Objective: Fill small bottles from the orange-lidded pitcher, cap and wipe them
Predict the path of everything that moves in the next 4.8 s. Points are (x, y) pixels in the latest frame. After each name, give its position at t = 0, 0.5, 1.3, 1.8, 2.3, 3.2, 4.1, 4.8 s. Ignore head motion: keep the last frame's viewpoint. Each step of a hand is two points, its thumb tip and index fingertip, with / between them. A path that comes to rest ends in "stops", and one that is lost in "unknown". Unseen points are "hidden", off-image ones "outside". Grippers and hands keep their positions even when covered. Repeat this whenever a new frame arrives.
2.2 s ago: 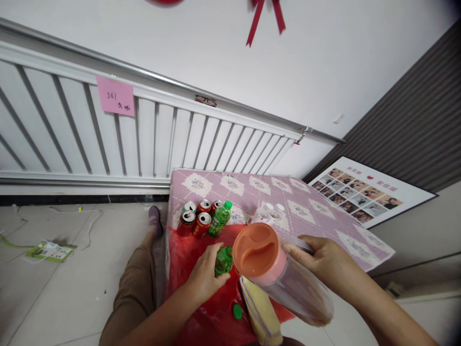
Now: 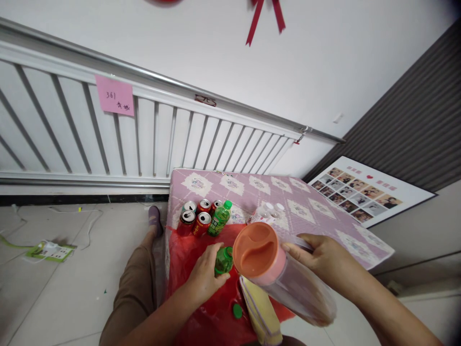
right hand: (280, 244)/(306, 261) (281, 243)/(305, 261) (280, 243)/(307, 260) (282, 243)/(305, 260) (281, 243)/(303, 260) (281, 243)/(304, 259) (281, 245)/(305, 262) (312, 248)/(324, 273)

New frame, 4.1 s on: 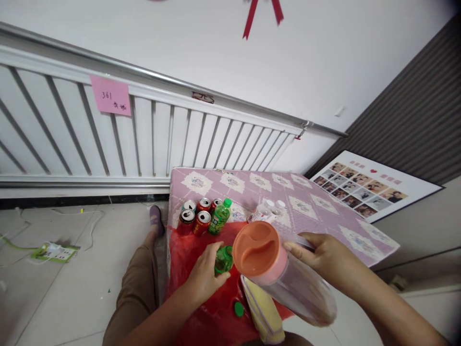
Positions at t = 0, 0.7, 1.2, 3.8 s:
orange-lidded clear pitcher: (282, 272) (280, 265) (270, 231) (258, 235)
right hand: (281, 243)/(307, 260) (313, 246)/(326, 271) (298, 235)/(294, 249) unknown

